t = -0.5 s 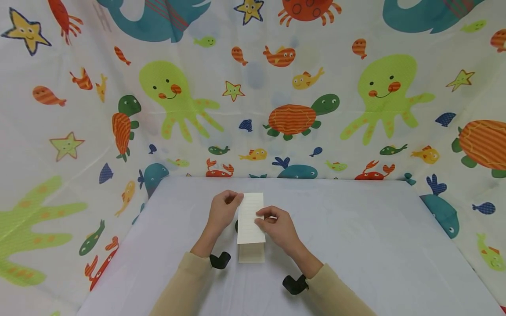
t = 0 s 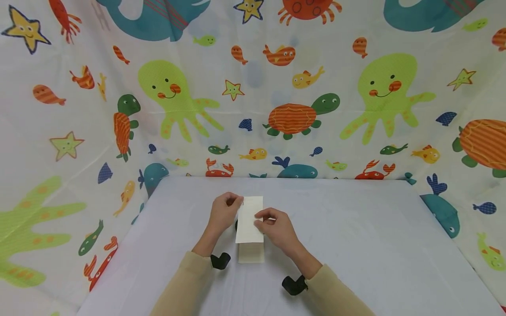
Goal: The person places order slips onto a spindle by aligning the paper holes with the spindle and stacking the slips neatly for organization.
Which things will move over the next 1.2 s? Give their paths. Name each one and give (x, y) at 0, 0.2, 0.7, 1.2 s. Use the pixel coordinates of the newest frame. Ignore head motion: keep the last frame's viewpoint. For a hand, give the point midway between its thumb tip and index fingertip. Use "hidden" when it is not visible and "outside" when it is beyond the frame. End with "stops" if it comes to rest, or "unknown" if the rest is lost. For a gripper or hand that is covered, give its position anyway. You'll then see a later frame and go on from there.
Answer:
white paper order slip: (250, 220) (251, 223) (250, 227) (250, 234)
left hand: (237, 200) (237, 204) (237, 208) (237, 213)
right hand: (251, 220) (251, 223) (250, 228) (251, 237)

